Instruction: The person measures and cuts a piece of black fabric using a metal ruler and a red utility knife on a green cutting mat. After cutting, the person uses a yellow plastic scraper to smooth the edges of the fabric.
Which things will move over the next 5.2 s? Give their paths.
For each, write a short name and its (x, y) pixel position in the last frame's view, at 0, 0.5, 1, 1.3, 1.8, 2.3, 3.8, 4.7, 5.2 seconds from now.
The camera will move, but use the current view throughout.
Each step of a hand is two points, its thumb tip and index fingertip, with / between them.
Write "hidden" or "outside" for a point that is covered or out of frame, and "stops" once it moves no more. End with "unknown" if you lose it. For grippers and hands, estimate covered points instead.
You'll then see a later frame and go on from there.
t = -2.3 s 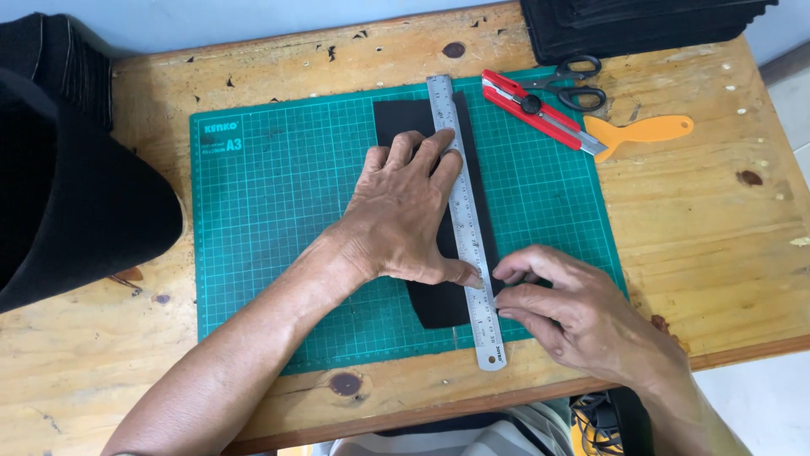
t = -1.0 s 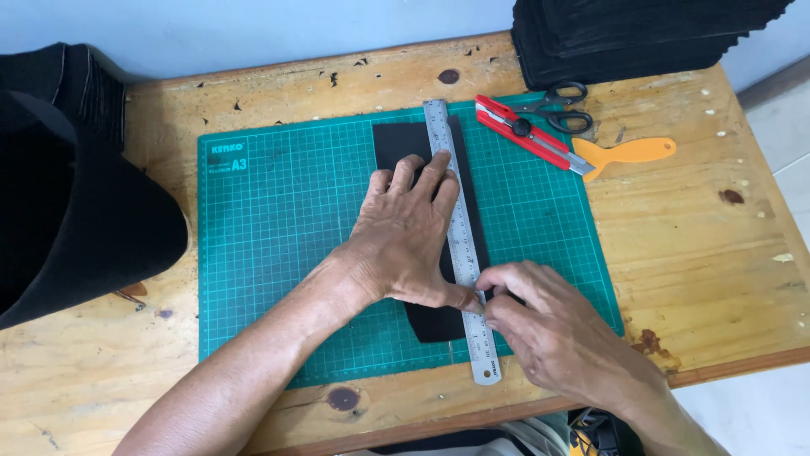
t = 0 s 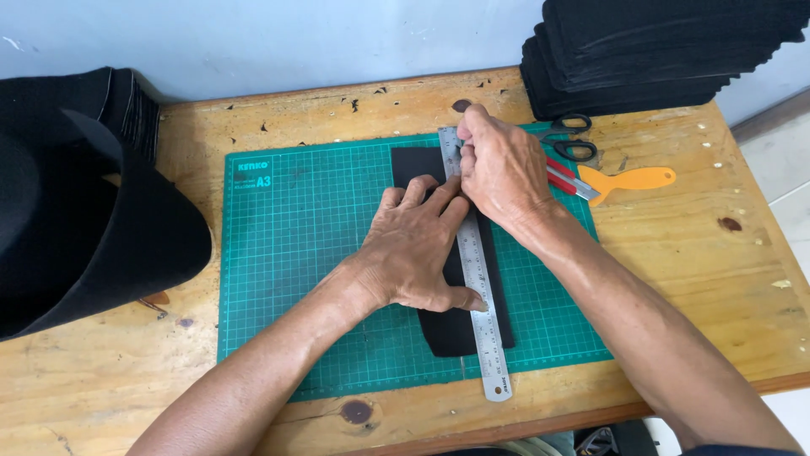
red utility knife: (562, 177) (562, 177) (562, 177) (562, 177) (533, 156) (513, 180) (563, 170) (526, 166) (516, 175)
right hand: (465, 150)/(466, 134) (499, 321)/(502, 318) (499, 330)/(515, 336) (496, 331)/(509, 332) (543, 180)/(541, 155) (637, 188)/(614, 146) (516, 173)/(527, 136) (494, 155)/(497, 136) (485, 164)/(487, 144)

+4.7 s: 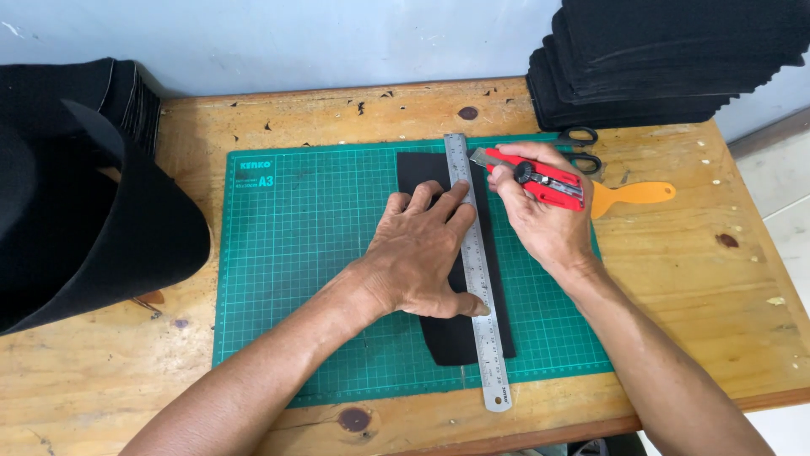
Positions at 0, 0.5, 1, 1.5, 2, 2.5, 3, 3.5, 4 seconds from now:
red utility knife: (532, 177) (522, 186) (518, 189) (511, 195) (513, 208) (527, 250) (536, 304) (547, 371) (565, 431)
right hand: (500, 166)/(504, 146) (491, 174)/(494, 154) (487, 176)/(490, 156) (483, 182)/(483, 164) (486, 192)/(485, 177) (495, 233)/(495, 216) (500, 285)/(501, 269) (512, 342)/(510, 323) (524, 368)/(525, 411)

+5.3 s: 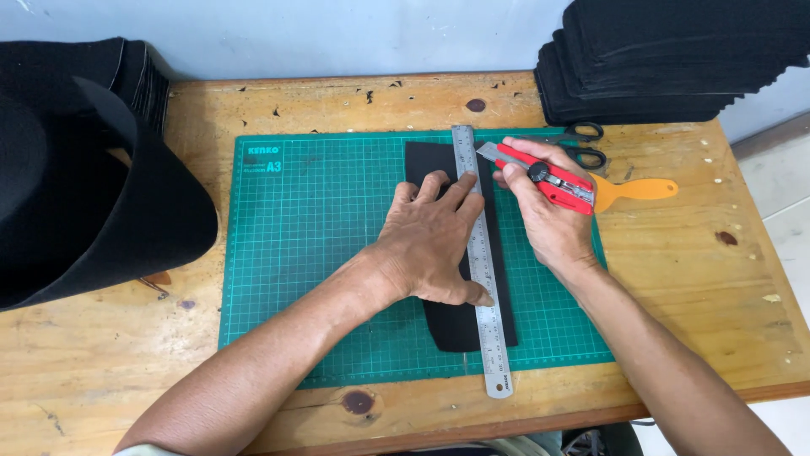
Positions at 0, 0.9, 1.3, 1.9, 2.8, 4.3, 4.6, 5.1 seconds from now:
red utility knife: (542, 176) (514, 191) (522, 234) (535, 320) (617, 419) (582, 223) stops
right hand: (505, 164)/(513, 137) (485, 176)/(486, 152) (491, 219)/(491, 190) (503, 298)/(503, 269) (549, 379)/(549, 355) (483, 158)/(487, 171) (489, 155)/(500, 166) (495, 182)/(505, 191)

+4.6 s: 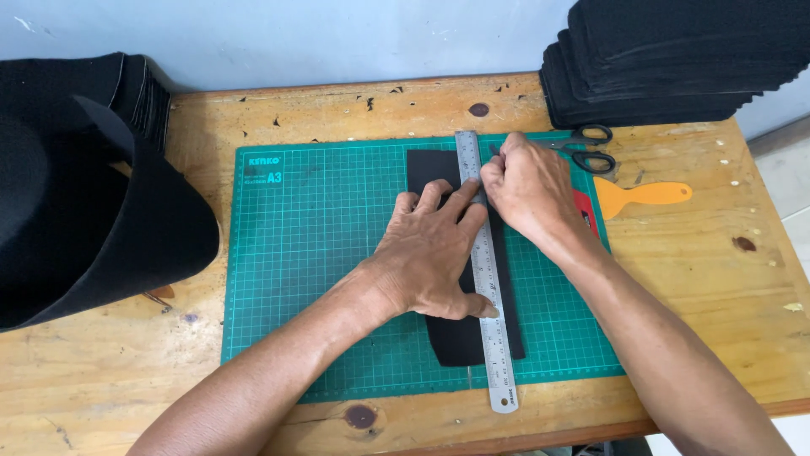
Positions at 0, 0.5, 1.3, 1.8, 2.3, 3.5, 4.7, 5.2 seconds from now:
black fabric piece: (456, 257) (454, 257) (456, 257) (455, 257) (455, 256) (446, 258) (383, 206) (381, 199)
metal ruler: (485, 265) (485, 264) (486, 263) (486, 263) (485, 263) (481, 264) (481, 264) (453, 233)
red utility knife: (587, 228) (587, 228) (587, 228) (587, 228) (587, 228) (627, 223) (631, 239) (631, 239)
yellow plastic scraper: (639, 195) (639, 195) (639, 195) (639, 195) (639, 195) (639, 195) (657, 204) (445, 295)
thin black fabric strip: (504, 260) (505, 260) (510, 252) (534, 245) (562, 241) (720, 277) stops
left hand: (497, 314)/(473, 228) (497, 313)/(472, 230) (496, 313)/(473, 230) (498, 313)/(474, 233) (494, 318)/(476, 220) (438, 209)/(429, 185) (371, 210)/(354, 148) (376, 209)/(361, 149)
right hand: (494, 159)/(506, 170) (500, 187)/(511, 197) (500, 206)/(508, 227) (528, 229)/(537, 245) (537, 276)/(550, 307) (625, 252)/(628, 223) (650, 210)/(659, 195) (474, 297)/(463, 297)

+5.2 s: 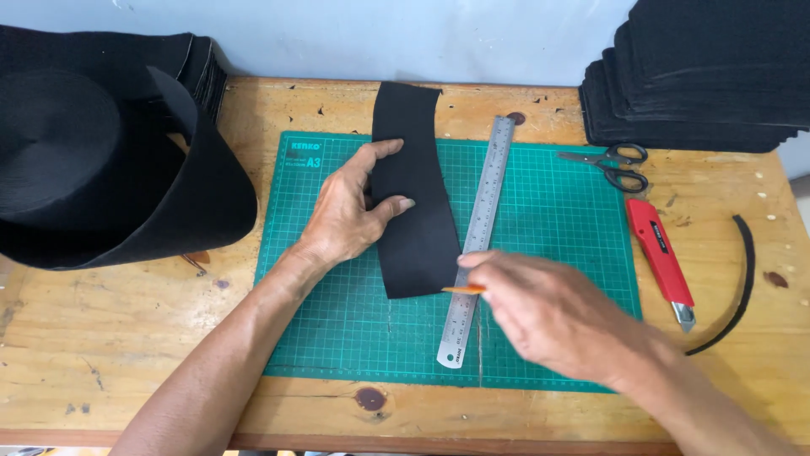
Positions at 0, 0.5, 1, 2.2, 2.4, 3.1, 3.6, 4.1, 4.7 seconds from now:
black fabric piece: (414, 194) (412, 189) (408, 182) (442, 236) (414, 180) (464, 242) (470, 257) (474, 264) (475, 266)
metal ruler: (480, 234) (549, 222) (559, 224) (556, 224) (557, 222) (549, 222) stops
yellow plastic scraper: (468, 290) (559, 292) (563, 275) (576, 272) (591, 274) (608, 246) (514, 259) (501, 214) (493, 216)
left hand: (408, 203)/(400, 144) (407, 197)/(391, 130) (388, 174)/(372, 137) (428, 249)/(429, 228) (396, 181)/(387, 148) (456, 274)/(460, 229) (471, 315)/(470, 257) (485, 342)/(468, 278) (489, 341)/(461, 283)
right hand: (496, 296)/(484, 295) (569, 301)/(548, 277) (561, 286)/(551, 263) (564, 280)/(569, 238) (576, 277)/(581, 235) (604, 271)/(609, 240) (531, 294)/(509, 255) (503, 240)/(497, 218) (510, 232)/(495, 220)

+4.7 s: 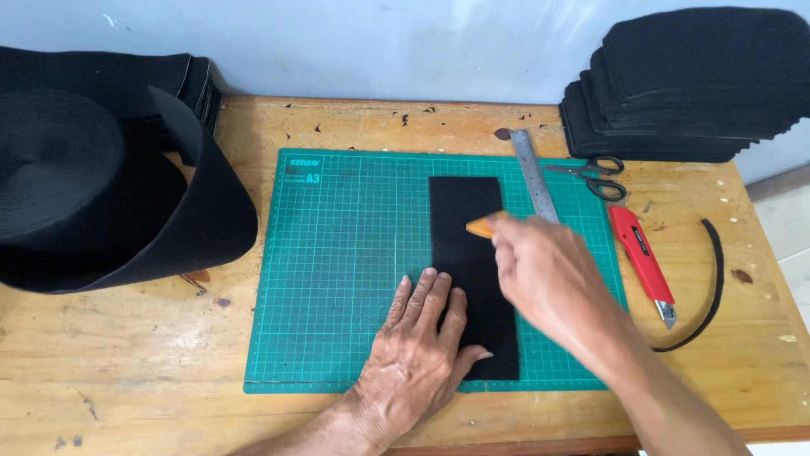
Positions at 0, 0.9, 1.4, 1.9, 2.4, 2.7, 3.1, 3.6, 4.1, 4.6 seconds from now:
black fabric piece: (473, 275) (471, 269) (467, 267) (467, 269) (465, 268) (469, 267) (471, 271) (441, 265) (440, 265) (430, 248)
yellow plastic scraper: (489, 227) (458, 177) (458, 229) (443, 210) (433, 194) (443, 163) (520, 240) (522, 259) (469, 278) (419, 239)
left hand: (490, 347)/(461, 292) (485, 365)/(456, 298) (482, 362)/(457, 304) (479, 359)/(454, 300) (479, 359)/(453, 301) (479, 364)/(455, 297) (457, 293)/(461, 250) (453, 318)/(418, 263) (451, 347)/(402, 277) (435, 347)/(389, 282)
right hand: (505, 241)/(489, 231) (472, 180)/(469, 197) (463, 255)/(456, 225) (454, 224)/(445, 224) (441, 210)/(437, 208) (459, 166)/(447, 164) (535, 250)/(519, 235) (536, 276)/(521, 251) (482, 300)/(464, 276) (426, 258)/(418, 239)

